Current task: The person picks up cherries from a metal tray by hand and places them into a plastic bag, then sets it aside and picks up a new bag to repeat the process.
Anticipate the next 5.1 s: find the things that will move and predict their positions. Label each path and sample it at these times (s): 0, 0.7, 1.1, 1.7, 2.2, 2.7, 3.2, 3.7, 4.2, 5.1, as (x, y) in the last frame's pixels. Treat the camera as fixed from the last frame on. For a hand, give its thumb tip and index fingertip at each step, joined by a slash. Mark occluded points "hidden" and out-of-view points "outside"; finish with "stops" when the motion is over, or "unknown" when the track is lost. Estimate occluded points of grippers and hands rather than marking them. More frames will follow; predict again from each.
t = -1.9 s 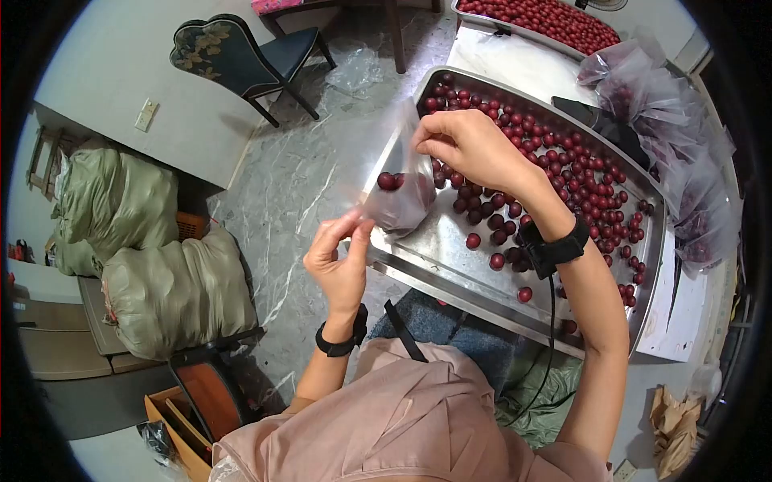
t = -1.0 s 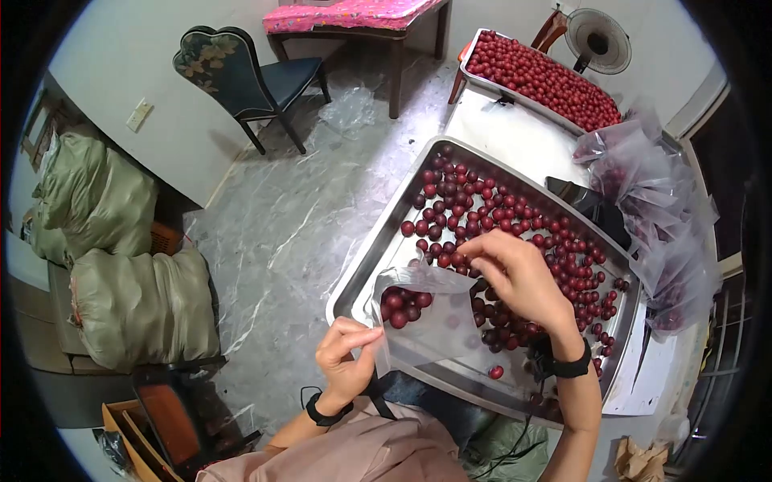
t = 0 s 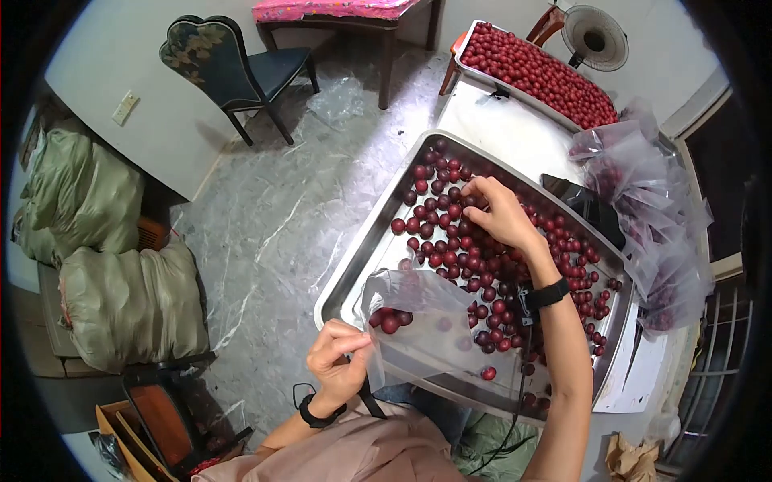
clear plastic bag: (416, 318) (416, 322) (418, 321) (421, 321) (402, 302) (402, 299) (423, 325) stops
dark red cherry: hidden hidden (452, 191) (512, 300) (401, 327) hidden hidden hidden hidden hidden
right hand: (468, 212)/(469, 196) (468, 199)/(464, 187) (459, 198)/(453, 185) (517, 324)/(503, 284) (423, 363)/(407, 345) (413, 356)/(401, 338) (503, 241)/(493, 224) (423, 188)/(425, 162) (443, 202)/(441, 193) (427, 187)/(421, 172)

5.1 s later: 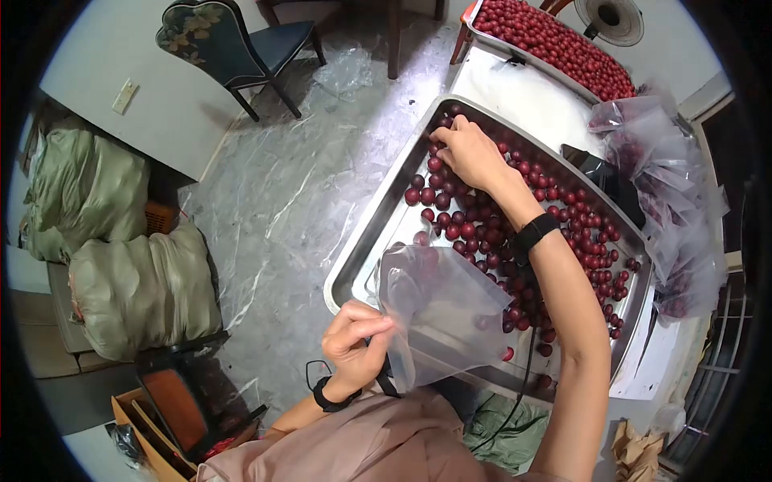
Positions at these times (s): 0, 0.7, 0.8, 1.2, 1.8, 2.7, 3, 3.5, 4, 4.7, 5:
clear plastic bag: (439, 311) (438, 304) (427, 299) (413, 268) (419, 277) (386, 240) (386, 246) (381, 250) (371, 260) (376, 280) (375, 280)
dark red cherry: (437, 147) (503, 218) (491, 334) hidden hidden hidden hidden hidden hidden hidden hidden
left hand: (392, 324)/(390, 322) (388, 320)/(387, 316) (388, 320)/(386, 315) (388, 320)/(386, 315) (378, 310)/(377, 299) (337, 264)/(339, 249) (351, 285)/(344, 265) (346, 286)/(343, 275) (342, 291)/(342, 281) (346, 293)/(345, 287) (345, 294)/(345, 287)
right hand: (443, 154)/(436, 138) (507, 249)/(492, 195) (496, 355)/(478, 318) (445, 341)/(430, 325) (527, 269)/(509, 242) (446, 219)/(437, 212) (434, 232)/(431, 226) (516, 224)/(507, 214) (504, 252)/(502, 227) (513, 215)/(509, 184) (503, 219)/(498, 193)

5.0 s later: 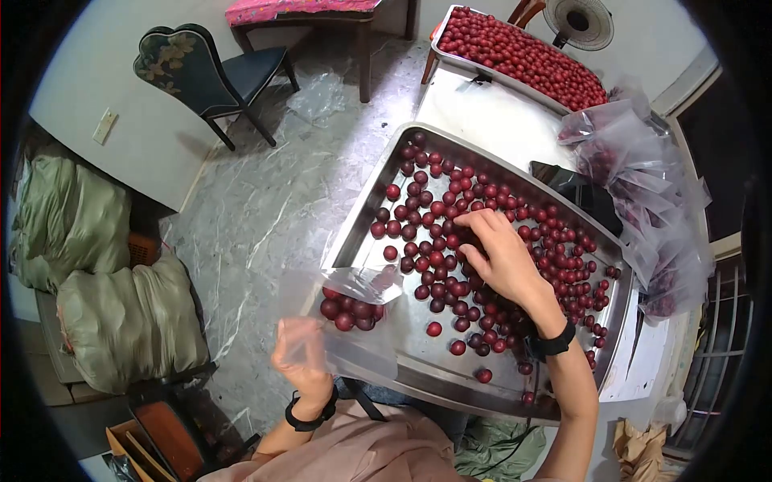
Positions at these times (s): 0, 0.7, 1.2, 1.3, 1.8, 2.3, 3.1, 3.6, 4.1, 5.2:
clear plastic bag: (344, 317) (353, 319) (367, 318) (366, 318) (372, 319) (361, 305) (382, 330) (387, 328) (384, 328) (369, 323)
dark red cherry: hidden hidden (417, 186) (418, 185) (421, 254) (342, 324) hidden hidden hidden hidden
left hand: (316, 331)/(315, 325) (321, 331)/(318, 327) (327, 332)/(320, 326) (327, 332)/(319, 325) (327, 335)/(323, 332) (332, 342)/(330, 336) (331, 340)/(329, 337) (331, 340)/(329, 332) (331, 340)/(330, 334) (345, 350)/(342, 343)
right hand: (469, 247)/(462, 222) (424, 195)/(409, 181) (422, 194)/(417, 177) (421, 194)/(420, 174) (428, 282)/(420, 240) (385, 364)/(366, 349) (427, 346)/(395, 333) (427, 184)/(427, 174) (417, 184)/(421, 169) (417, 335)/(404, 324)

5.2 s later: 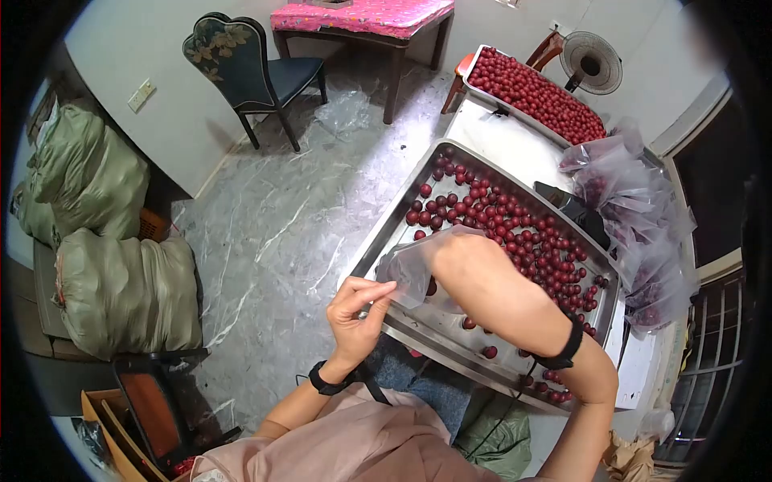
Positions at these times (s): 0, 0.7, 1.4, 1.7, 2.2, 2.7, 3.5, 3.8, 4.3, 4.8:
clear plastic bag: (416, 268) (416, 227) (402, 228) (399, 228) (403, 226) (422, 236) (560, 302) (640, 317) (651, 315) (638, 300)
left hand: (389, 295)/(392, 284) (381, 259)/(383, 244) (362, 248)/(366, 238) (397, 253)/(381, 212) (388, 236)/(390, 218) (398, 244)/(405, 220) (569, 320)/(574, 302) (541, 357)/(560, 327) (496, 365)/(512, 358) (490, 358)/(505, 353)
right hand: (454, 276)/(445, 268) (450, 215)/(446, 211) (447, 223)/(443, 218) (443, 222)/(442, 217) (438, 228)/(434, 224) (434, 265)/(446, 201) (596, 303)/(586, 298) (672, 322)/(665, 318) (663, 317)/(659, 317) (664, 292)/(660, 291)

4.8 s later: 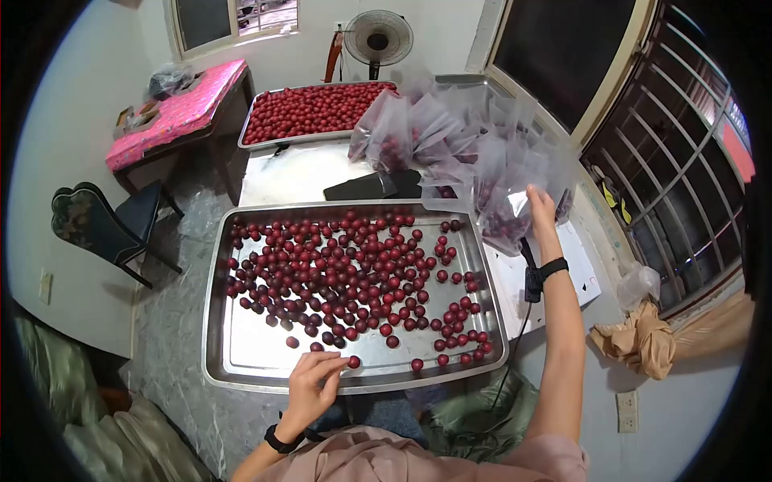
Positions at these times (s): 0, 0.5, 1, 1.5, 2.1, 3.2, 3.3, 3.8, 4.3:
clear plastic bag: hidden hidden hidden hidden hidden (306, 171) (307, 171) (307, 163) (326, 145)
left hand: (336, 371)/(344, 361) (335, 374)/(346, 362) (332, 375)/(343, 366) (278, 389)/(285, 358) (235, 208)/(238, 190) (302, 185)/(285, 179) (299, 186)/(288, 181) (296, 165)/(289, 160) (308, 141)/(309, 138)
right hand: (528, 186)/(527, 186) (529, 185)/(529, 180) (504, 251)/(503, 244) (388, 365)/(383, 360) (408, 352)/(403, 347) (383, 362)/(380, 353) stops

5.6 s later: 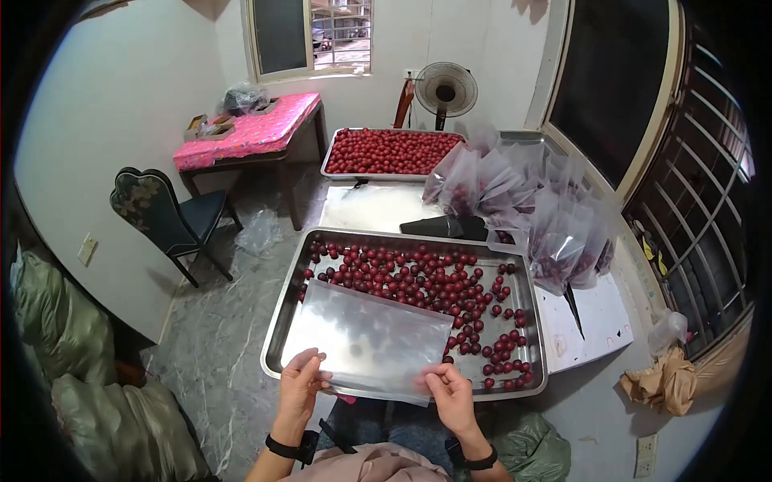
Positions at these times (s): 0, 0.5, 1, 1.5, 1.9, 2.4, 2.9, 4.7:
clear plastic bag: (368, 341) (353, 338) (350, 332) (359, 340) (374, 332) (397, 337) (394, 355) (355, 341)
left hand: (315, 359)/(313, 347) (368, 384)/(328, 341) (387, 376)/(388, 364) (393, 364)/(397, 348) (416, 391)/(430, 377) (431, 421)/(448, 406) (337, 336)/(339, 315) (312, 329)/(302, 301)
right hand: (427, 376)/(421, 368) (396, 382)/(399, 377) (386, 385)/(387, 377) (426, 379)/(422, 366) (416, 378)/(406, 346) (417, 355)/(412, 324) (421, 354)/(393, 339) (362, 338)/(338, 334)

